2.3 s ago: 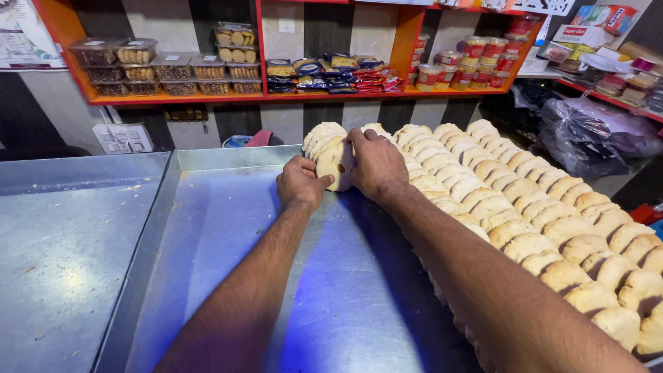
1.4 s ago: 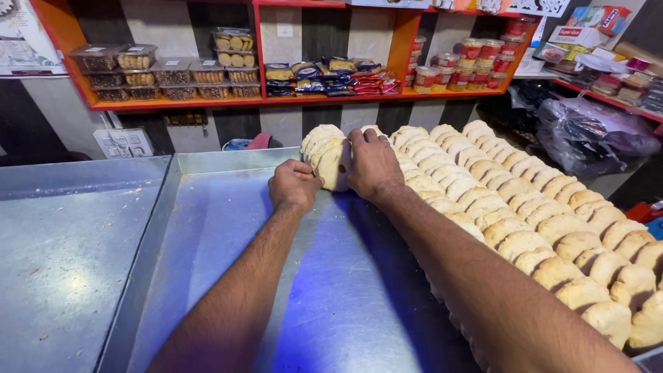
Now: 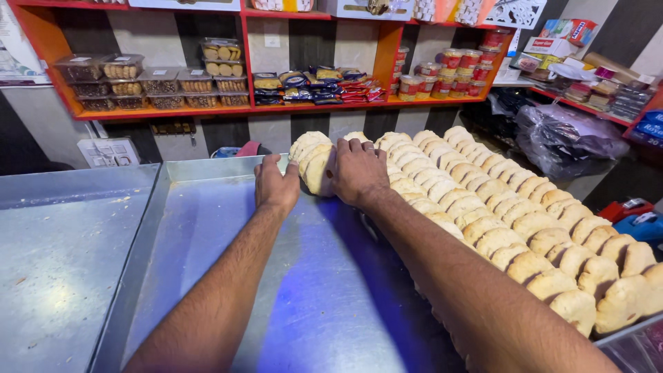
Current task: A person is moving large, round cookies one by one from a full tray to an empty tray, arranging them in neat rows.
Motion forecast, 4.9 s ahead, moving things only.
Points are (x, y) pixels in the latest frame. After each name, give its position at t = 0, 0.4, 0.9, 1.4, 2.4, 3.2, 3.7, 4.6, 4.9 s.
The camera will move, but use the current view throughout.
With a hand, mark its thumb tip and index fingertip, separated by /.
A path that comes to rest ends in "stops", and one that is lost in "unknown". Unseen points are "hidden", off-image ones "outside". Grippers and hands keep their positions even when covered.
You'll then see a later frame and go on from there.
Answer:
left hand: (294, 163)/(281, 158) (285, 185)/(289, 178) (257, 236)/(261, 217) outside unknown
right hand: (333, 178)/(343, 140) (333, 179)/(335, 161) (278, 220)/(280, 208) outside unknown

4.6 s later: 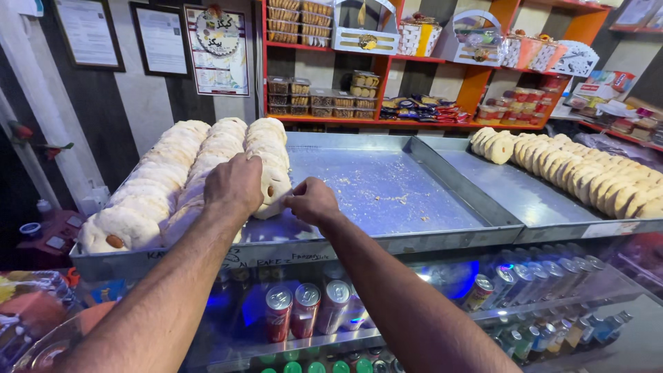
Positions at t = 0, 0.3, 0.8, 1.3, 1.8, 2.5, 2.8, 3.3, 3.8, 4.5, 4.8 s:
round almond-topped cookie with a crease: (270, 192) (273, 193) (276, 193) (291, 178) (295, 170) (295, 177) (298, 175) (299, 182) (299, 230) (358, 282) (425, 267)
left hand: (250, 182)/(254, 174) (248, 178)/(252, 175) (250, 177)/(255, 177) (276, 177)/(276, 151) (294, 177)/(269, 156) (294, 179)/(271, 159) (293, 173)/(280, 154) (296, 185)/(280, 160) (293, 239)/(285, 192) (355, 307)/(353, 245) (424, 282)/(414, 230)
right hand: (282, 203)/(291, 198) (283, 202)/(290, 198) (289, 197)/(296, 190) (307, 180)/(307, 181) (313, 179)/(314, 181) (308, 179)/(317, 157) (309, 178)/(318, 158) (309, 185)/(320, 162) (313, 239)/(324, 197) (369, 291)/(378, 248) (441, 268)/(441, 238)

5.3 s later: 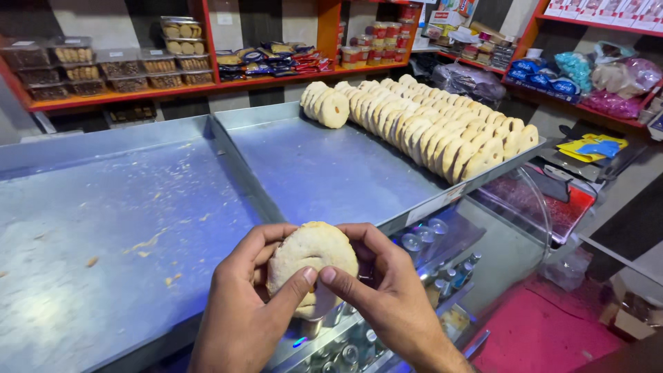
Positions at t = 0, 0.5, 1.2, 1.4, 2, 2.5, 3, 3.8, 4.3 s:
round almond-topped cookie with a crease: (313, 268) (368, 173) (329, 113) (326, 119) stops
left hand: (314, 272)/(305, 235) (377, 166)/(366, 147) (334, 109)/(318, 102) (330, 115)/(316, 107) (334, 119)/(320, 108) (316, 107)/(298, 115) (316, 105)/(312, 105) (314, 98)/(309, 110) (310, 99)/(296, 113)
right hand: (321, 271)/(325, 238) (386, 166)/(383, 149) (336, 123)/(337, 129) (329, 131)/(331, 134) (340, 124)/(340, 131) (335, 134)/(340, 113) (338, 144)/(347, 111) (334, 138)/(341, 119) (339, 141)/(339, 122)

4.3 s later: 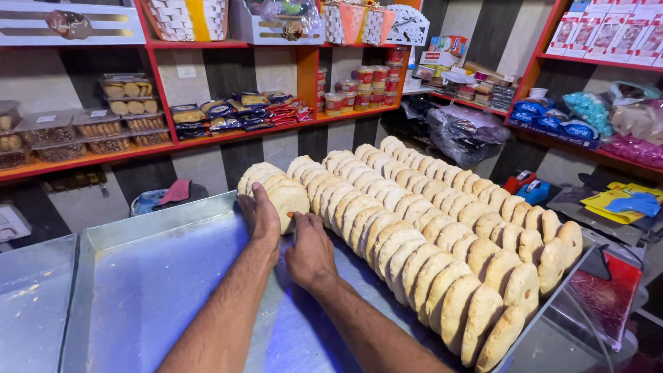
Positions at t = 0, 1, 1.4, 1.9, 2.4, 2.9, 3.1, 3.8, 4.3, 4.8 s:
left hand: (255, 182)/(243, 195) (242, 216)/(247, 207) (245, 259)/(251, 251) outside unknown
right hand: (292, 247)/(296, 214) (298, 233)/(294, 217) (305, 269)/(293, 254) outside outside unknown

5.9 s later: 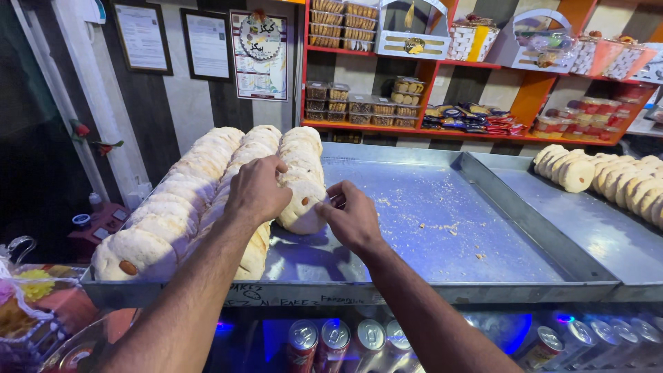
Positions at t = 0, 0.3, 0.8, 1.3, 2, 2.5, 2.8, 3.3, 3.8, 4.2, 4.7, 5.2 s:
wide round almond-topped cookie: (302, 205) (303, 200) (303, 196) (310, 192) (321, 221) (345, 262) (375, 316) (519, 339) outside outside outside (584, 192)
left hand: (284, 189)/(285, 172) (288, 180)/(283, 165) (289, 174)/(281, 155) (309, 191)/(289, 164) (320, 224)/(297, 192) (335, 268)/(323, 219) (358, 328)/(348, 268) (498, 363)/(463, 284) outside/(649, 293) outside (655, 225)/(642, 198) (584, 198)/(575, 180)
right hand: (318, 207)/(328, 198) (322, 198)/(329, 191) (323, 195)/(322, 191) (333, 195)/(331, 191) (337, 221)/(341, 187) (370, 254)/(367, 219) (413, 319)/(406, 270) (577, 351)/(559, 305) outside outside outside (586, 208)/(586, 205)

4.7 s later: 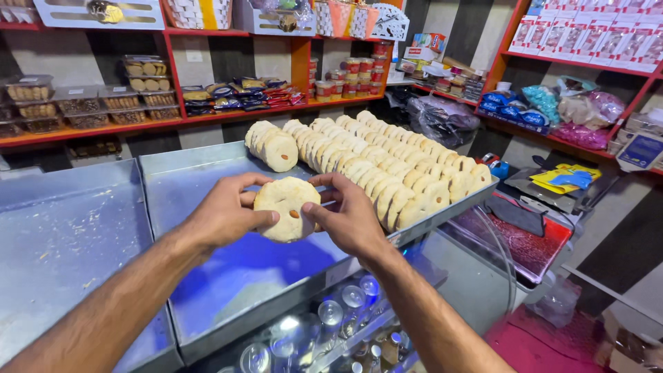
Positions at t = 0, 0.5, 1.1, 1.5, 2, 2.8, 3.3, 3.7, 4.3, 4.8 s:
wide round almond-topped cookie: (286, 209) (285, 174) (290, 161) (289, 157) (287, 157) (289, 160) (289, 159) (287, 158) (291, 161) (291, 161)
left hand: (280, 220)/(278, 185) (283, 180)/(275, 162) (285, 164)/(277, 152) (284, 162)/(271, 157) (277, 162)/(268, 159) (280, 168)/(271, 166) (281, 167)/(271, 165) (265, 164)/(261, 164) (278, 165)/(280, 162) (250, 266)/(261, 286)
right hand: (303, 209)/(308, 184) (292, 190)/(299, 183) (294, 178)/(307, 168) (293, 177)/(306, 165) (290, 176)/(302, 162) (294, 177)/(304, 165) (293, 179)/(302, 166) (292, 181)/(292, 177) (301, 191)/(298, 191) (304, 262)/(298, 270)

